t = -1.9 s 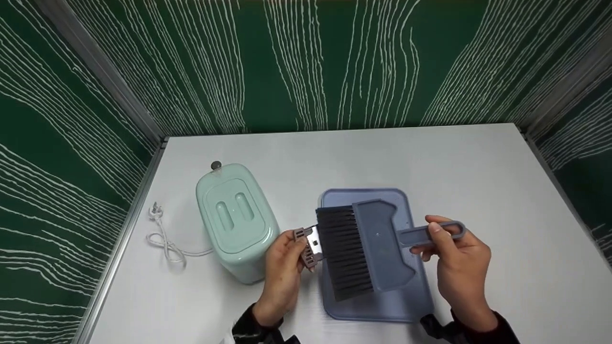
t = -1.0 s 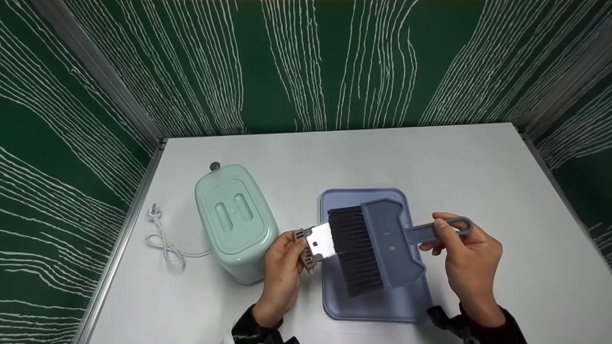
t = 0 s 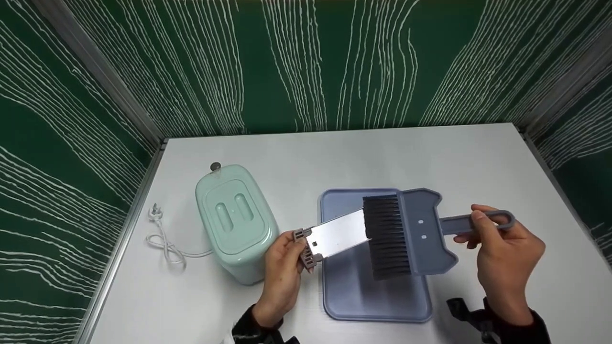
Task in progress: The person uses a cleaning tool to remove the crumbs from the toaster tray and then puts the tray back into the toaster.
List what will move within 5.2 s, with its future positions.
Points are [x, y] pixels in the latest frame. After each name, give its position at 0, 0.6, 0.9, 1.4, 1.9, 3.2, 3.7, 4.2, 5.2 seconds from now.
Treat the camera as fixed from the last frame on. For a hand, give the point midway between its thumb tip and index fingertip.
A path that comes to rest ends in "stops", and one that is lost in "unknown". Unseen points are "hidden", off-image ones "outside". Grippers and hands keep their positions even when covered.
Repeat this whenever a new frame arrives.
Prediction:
blue-gray hand brush with black bristles: [421, 232] [430, 233] [434, 236] [440, 239] [440, 239] [381, 245] [396, 241] [411, 235] [431, 233]
metal toaster crumb tray: [334, 236] [336, 234] [338, 234] [338, 234] [337, 234] [316, 245] [323, 242] [330, 238] [337, 235]
right hand: [487, 209] [500, 210] [503, 211] [510, 214] [511, 215] [439, 222] [456, 217] [473, 214] [497, 213]

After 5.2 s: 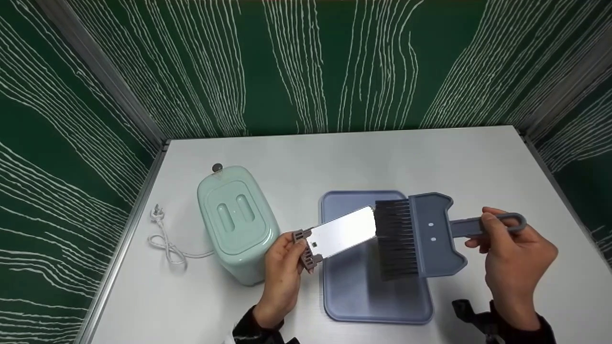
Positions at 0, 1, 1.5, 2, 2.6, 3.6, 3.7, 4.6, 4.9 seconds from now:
blue-gray hand brush with black bristles: [431, 234] [436, 238] [385, 244] [378, 248] [387, 244] [409, 236] [411, 235] [426, 233] [430, 234]
metal toaster crumb tray: [337, 235] [337, 235] [316, 245] [313, 249] [321, 247] [331, 241] [332, 240] [337, 237] [337, 235]
right hand: [498, 214] [506, 215] [447, 221] [437, 224] [447, 220] [473, 214] [475, 214] [492, 211] [494, 212]

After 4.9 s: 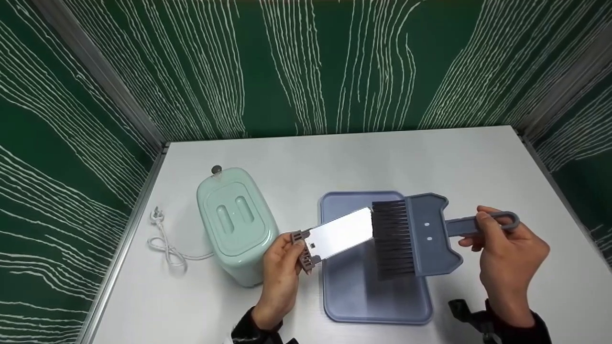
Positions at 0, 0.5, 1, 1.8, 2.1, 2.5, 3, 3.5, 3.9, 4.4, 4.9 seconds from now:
blue-gray hand brush with black bristles: [428, 234] [433, 238] [440, 244] [387, 244] [379, 247] [385, 244] [399, 238] [417, 232] [429, 228] [431, 232] [437, 238]
metal toaster crumb tray: [336, 236] [337, 235] [337, 234] [318, 247] [315, 251] [320, 248] [327, 245] [334, 242] [337, 239] stops
right hand: [492, 211] [499, 214] [510, 215] [449, 221] [439, 222] [444, 219] [462, 214] [482, 210] [496, 209] [497, 212] [504, 215]

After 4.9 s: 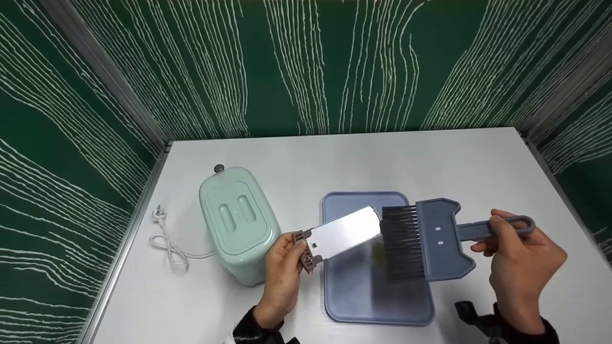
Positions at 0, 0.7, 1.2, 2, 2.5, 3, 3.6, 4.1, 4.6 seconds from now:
blue-gray hand brush with black bristles: [439, 239] [432, 239] [387, 247] [382, 249] [396, 242] [417, 235] [431, 236] [437, 243] [444, 248]
metal toaster crumb tray: [338, 236] [337, 238] [318, 248] [318, 250] [325, 246] [334, 241] [337, 238] stops
right hand: [507, 217] [503, 217] [449, 223] [443, 223] [458, 218] [483, 213] [499, 213] [505, 215] [516, 217]

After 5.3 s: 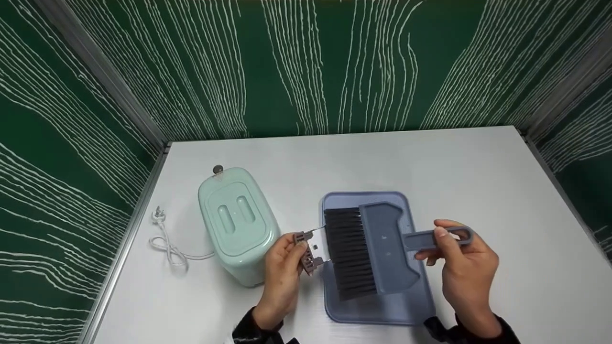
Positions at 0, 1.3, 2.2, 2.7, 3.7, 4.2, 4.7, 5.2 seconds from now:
blue-gray hand brush with black bristles: [386, 247] [401, 237] [424, 232] [424, 235] [434, 246] [413, 243] [375, 255] [391, 245]
metal toaster crumb tray: [316, 247] [327, 244] [334, 237] [335, 237] [336, 235] [328, 237] [309, 249] [320, 244]
right hand: [450, 224] [464, 216] [489, 212] [491, 214] [501, 218] [484, 224] [438, 234] [455, 227]

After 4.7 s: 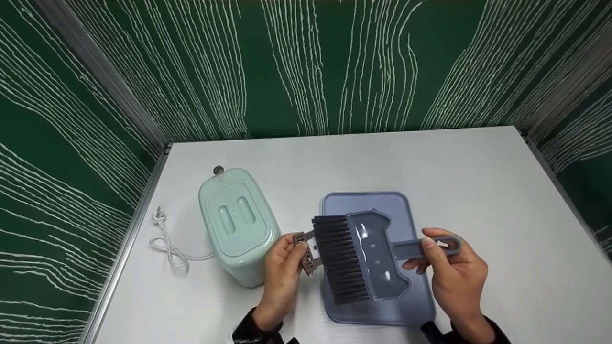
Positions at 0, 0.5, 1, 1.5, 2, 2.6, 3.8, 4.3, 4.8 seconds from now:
blue-gray hand brush with black bristles: [375, 255] [392, 246] [408, 241] [420, 234] [426, 235] [431, 240] [428, 248] [394, 244] [376, 249]
metal toaster crumb tray: [310, 249] [321, 244] [329, 241] [335, 239] [336, 238] [336, 237] [335, 234] [320, 243] [312, 250]
right hand: [439, 235] [456, 228] [471, 221] [487, 217] [493, 218] [497, 219] [500, 227] [462, 229] [439, 232]

